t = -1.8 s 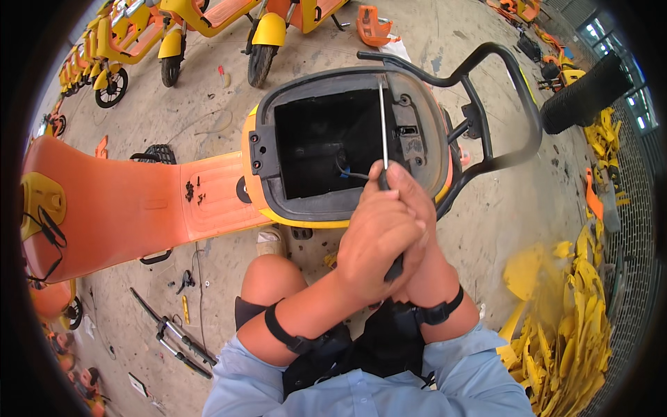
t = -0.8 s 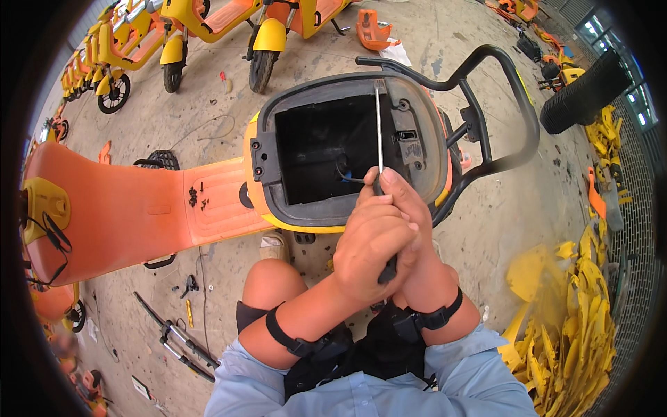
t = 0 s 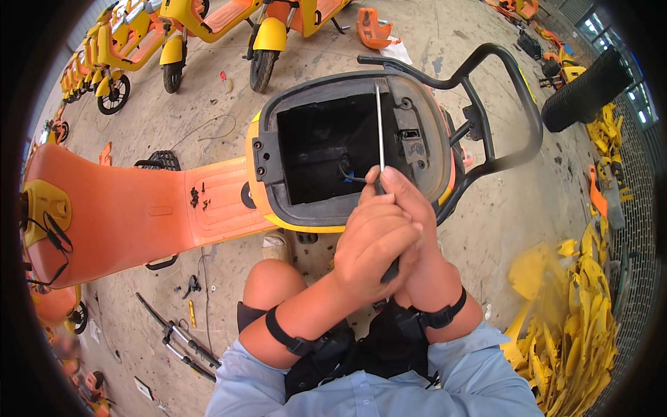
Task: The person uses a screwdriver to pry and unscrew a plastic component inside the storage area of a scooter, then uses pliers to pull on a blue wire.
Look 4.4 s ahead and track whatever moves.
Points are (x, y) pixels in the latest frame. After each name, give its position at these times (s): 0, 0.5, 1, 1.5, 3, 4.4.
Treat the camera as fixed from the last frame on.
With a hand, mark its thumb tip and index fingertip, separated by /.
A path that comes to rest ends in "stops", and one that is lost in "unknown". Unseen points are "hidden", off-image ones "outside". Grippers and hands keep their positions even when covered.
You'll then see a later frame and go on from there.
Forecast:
long screwdriver with black handle: (381, 181) (382, 183) (382, 178) (384, 177) (396, 192) (403, 179)
left hand: (416, 236)/(415, 230) (413, 237)/(414, 231) (408, 229)/(412, 224) (412, 229)/(415, 224) (419, 250)/(423, 246) (432, 229)/(436, 225)
right hand: (391, 167)/(371, 179) (389, 168)/(369, 181) (388, 168)/(369, 178) (388, 164)/(370, 177) (400, 182)/(380, 190) (408, 166)/(389, 178)

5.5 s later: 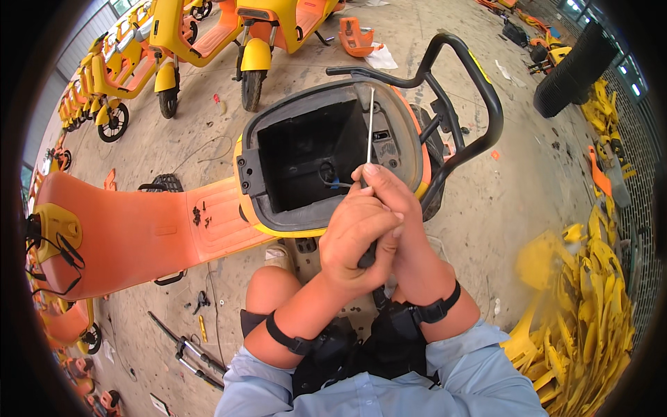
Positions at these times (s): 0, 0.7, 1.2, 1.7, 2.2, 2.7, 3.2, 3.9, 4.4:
long screwdriver with black handle: (367, 177) (370, 178) (372, 184) (377, 193) (375, 185) (373, 185) (375, 181) (376, 185) (377, 192)
left hand: (395, 224)/(397, 219) (395, 224)/(399, 218) (399, 231)/(406, 227) (400, 239)/(408, 235) (401, 231)/(409, 226) (398, 231)/(403, 227) (399, 229)/(402, 223) (402, 230)/(404, 226) (401, 242)/(401, 238)
right hand: (372, 164)/(357, 178) (376, 164)/(359, 177) (379, 169)/(360, 180) (381, 180)/(363, 194) (379, 172)/(363, 183) (378, 172)/(362, 187) (380, 167)/(364, 182) (382, 170)/(364, 185) (378, 178)/(364, 192)

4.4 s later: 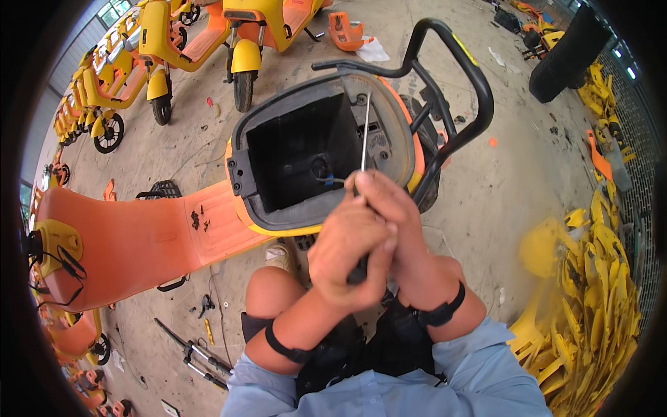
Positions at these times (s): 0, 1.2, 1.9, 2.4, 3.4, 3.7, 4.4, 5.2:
long screwdriver with black handle: (362, 186) (354, 180) (352, 177) (346, 181) (347, 179) (351, 178) (352, 209) (348, 199)
left hand: (388, 236)/(387, 231) (384, 226)/(385, 222) (375, 223)/(379, 218) (369, 231)/(372, 226) (369, 231)/(372, 226) (377, 230)/(378, 227) (366, 268)/(364, 262) (355, 254)/(354, 248)
right hand: (363, 172)/(350, 187) (359, 163)/(345, 179) (352, 162)/(338, 177) (343, 170)/(331, 187) (348, 169)/(334, 182) (352, 166)/(337, 180) (359, 199)/(338, 190) (356, 206)/(335, 194)

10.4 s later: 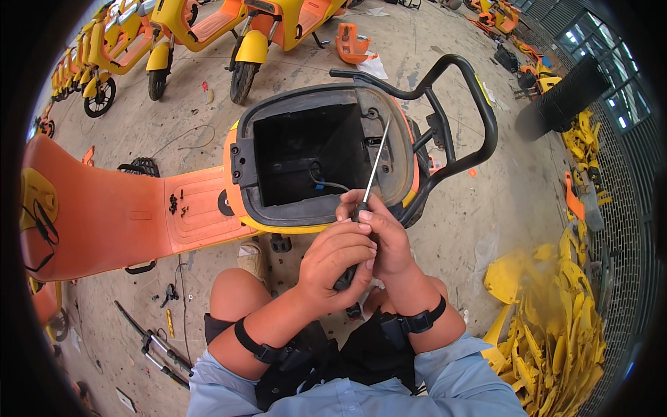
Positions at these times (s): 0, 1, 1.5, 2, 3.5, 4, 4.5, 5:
long screwdriver with black handle: (364, 203) (365, 214) (382, 220) (386, 241) (445, 243) (447, 241) (450, 240) (448, 233)
left hand: (365, 256)/(371, 252) (370, 271)/(375, 261) (388, 295)/(398, 294) (403, 327)/(411, 322) (479, 311)/(500, 301) (480, 308)/(496, 299) (479, 307)/(493, 296) (477, 297)/(490, 290)

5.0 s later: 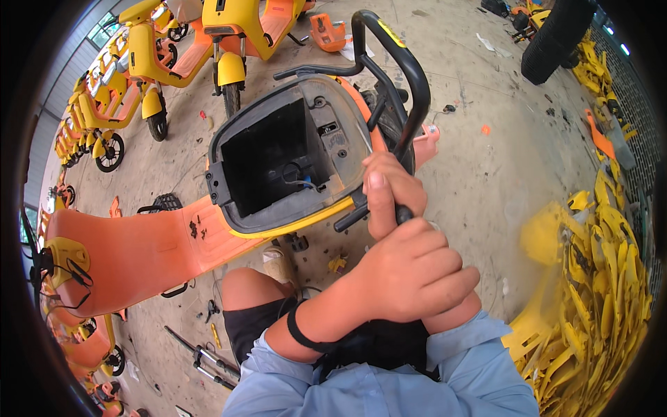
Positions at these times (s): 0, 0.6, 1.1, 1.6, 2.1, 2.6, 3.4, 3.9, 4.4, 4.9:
long screwdriver with black handle: (401, 212) (401, 210) (398, 201) (394, 187) (397, 171) (401, 163) (398, 162) (399, 144) (395, 151) (400, 171)
left hand: (455, 282)/(464, 275) (455, 279)/(465, 269) (455, 266)/(461, 258) (445, 262)/(460, 242) (454, 239)/(465, 221) (461, 220)/(473, 205) (461, 214)/(473, 199) (458, 195)/(469, 181) (453, 196)/(466, 186) (454, 227)/(468, 214)
right hand: (376, 177)/(374, 195) (380, 173)/(376, 197) (377, 164)/(372, 191) (377, 150)/(371, 178) (379, 137)/(371, 166) (375, 125)/(369, 158) (371, 118)/(366, 153) (375, 106)/(362, 138) (371, 109)/(361, 143) (367, 140)/(361, 150)

